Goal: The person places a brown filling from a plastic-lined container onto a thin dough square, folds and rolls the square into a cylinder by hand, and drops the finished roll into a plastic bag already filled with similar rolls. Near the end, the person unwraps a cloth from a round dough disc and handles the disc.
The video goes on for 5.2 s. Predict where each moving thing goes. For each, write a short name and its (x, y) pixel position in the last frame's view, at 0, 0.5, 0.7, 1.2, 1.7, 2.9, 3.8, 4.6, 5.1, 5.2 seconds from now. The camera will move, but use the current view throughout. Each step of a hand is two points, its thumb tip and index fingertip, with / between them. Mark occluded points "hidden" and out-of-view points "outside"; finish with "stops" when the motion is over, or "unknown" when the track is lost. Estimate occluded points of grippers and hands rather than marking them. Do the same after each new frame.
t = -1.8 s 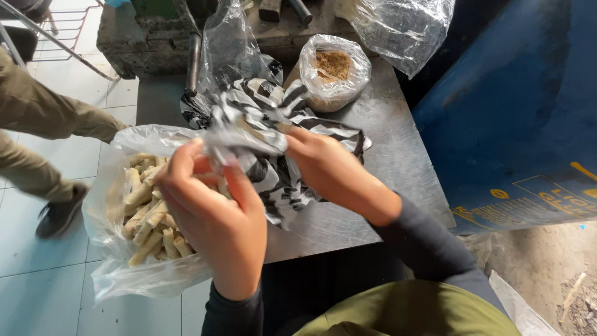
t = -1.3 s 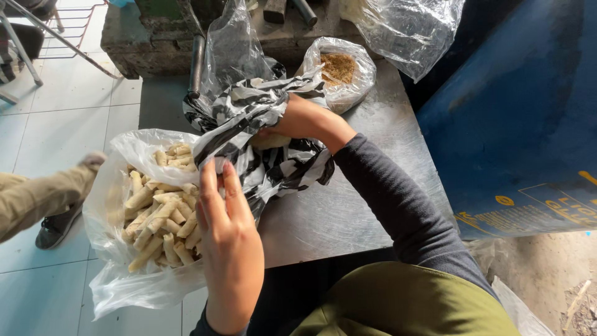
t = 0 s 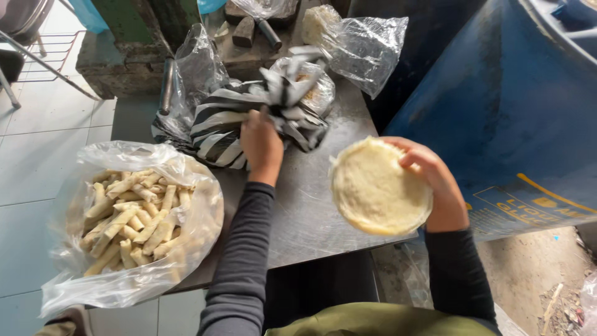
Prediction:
black-and-white striped plastic bag: (257, 114) (239, 115) (224, 125) (229, 125) (209, 112) (262, 89) (258, 94) hidden hidden hidden
stack of round dough wrappers: (380, 187) (327, 199) stops
left hand: (269, 120)/(264, 106) (230, 110)/(235, 114) (242, 124)/(230, 124) (249, 142)/(239, 140) (221, 99)/(217, 97) (243, 123)/(250, 105) (229, 118)/(250, 95) (301, 139)/(288, 125) (302, 135)/(291, 118) (305, 139)/(293, 123)
right hand: (402, 163)/(379, 149) (293, 167)/(277, 111) (253, 135)/(233, 113) (248, 128)/(236, 95) (236, 127)/(220, 98) (301, 47)/(279, 60) (308, 77)/(273, 77) unknown

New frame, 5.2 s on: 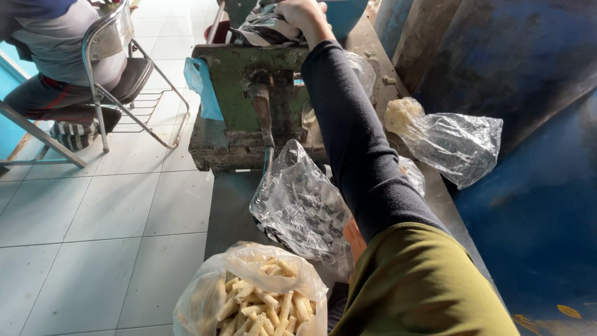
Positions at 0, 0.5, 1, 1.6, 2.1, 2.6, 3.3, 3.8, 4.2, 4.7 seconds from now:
stack of round dough wrappers: (412, 291) (412, 291) (408, 293) (412, 274) (432, 280) (434, 291) (434, 294) (422, 288) (433, 297) (442, 305)
left hand: (389, 227)/(380, 212) (385, 222)/(375, 208) (387, 305)/(367, 275) (365, 259)/(398, 245) (385, 297)/(418, 262) outside/(431, 291) outside/(429, 295) outside/(419, 292) outside/(430, 295) outside/(435, 305)

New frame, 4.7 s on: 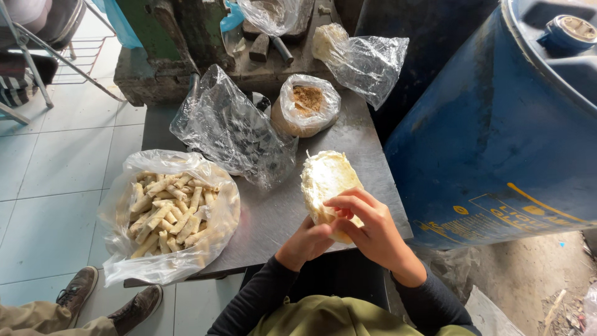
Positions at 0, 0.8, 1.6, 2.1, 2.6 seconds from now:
stack of round dough wrappers: (332, 193) (333, 199) (326, 207) (344, 194) (323, 186)
left hand: (325, 228)/(343, 204) (333, 230)/(345, 208) (305, 238)/(328, 202) (302, 187)/(329, 189) (303, 203)/(316, 192)
right hand: (334, 223)/(329, 204) (336, 210)/(337, 202) (352, 191)/(348, 174) (338, 165)/(336, 138) (312, 215)/(309, 194)

